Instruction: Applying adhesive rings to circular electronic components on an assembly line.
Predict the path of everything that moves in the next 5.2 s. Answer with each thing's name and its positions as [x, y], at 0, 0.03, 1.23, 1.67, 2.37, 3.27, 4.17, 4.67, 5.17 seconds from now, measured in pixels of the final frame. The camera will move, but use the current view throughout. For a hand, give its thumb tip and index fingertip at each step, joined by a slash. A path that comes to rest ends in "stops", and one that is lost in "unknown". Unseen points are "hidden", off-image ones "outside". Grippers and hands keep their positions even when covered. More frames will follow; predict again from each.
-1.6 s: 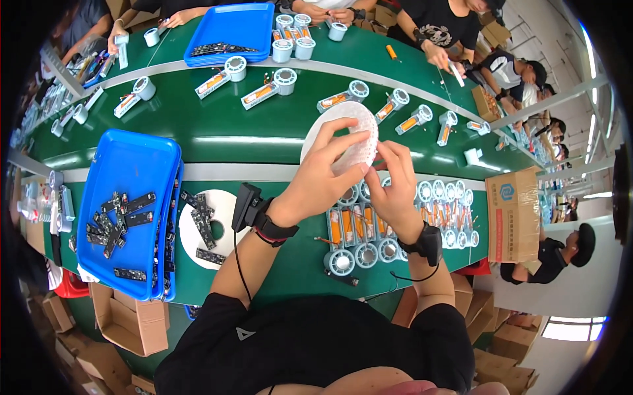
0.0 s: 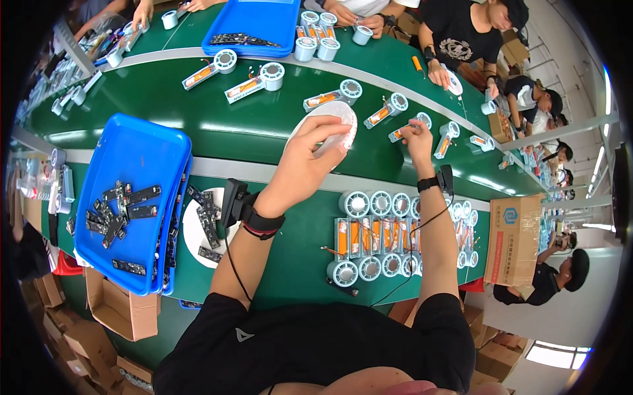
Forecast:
white roll of adhesive pads: [323, 133] [321, 133] [326, 137] [337, 146] [328, 141] [331, 138] [345, 148] [317, 131] [321, 133]
left hand: [341, 150]/[348, 130] [338, 149]/[345, 128] [346, 155]/[354, 135] [353, 163]/[364, 145] [345, 156]/[357, 136] [351, 161]/[357, 132] [353, 178]/[354, 149] [343, 159]/[342, 136] [349, 158]/[347, 134]
right hand: [400, 128]/[407, 121] [399, 127]/[405, 120] [394, 118]/[400, 111] [414, 137]/[416, 129] [395, 152]/[407, 144] [354, 189]/[357, 169] [361, 182]/[368, 173] [409, 155]/[419, 142] [373, 127]/[376, 116]

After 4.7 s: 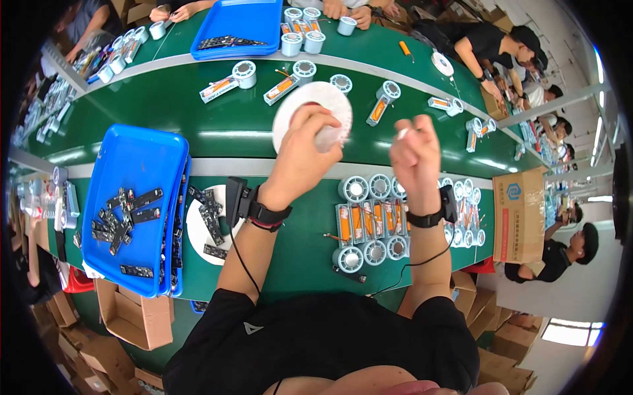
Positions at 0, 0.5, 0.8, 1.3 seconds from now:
left hand: [340, 146]/[338, 123] [345, 144]/[342, 120] [343, 141]/[340, 118] [343, 138]/[342, 111]
right hand: [404, 136]/[413, 123] [369, 116]/[371, 105] [365, 113]/[370, 100] [371, 103]/[371, 94]

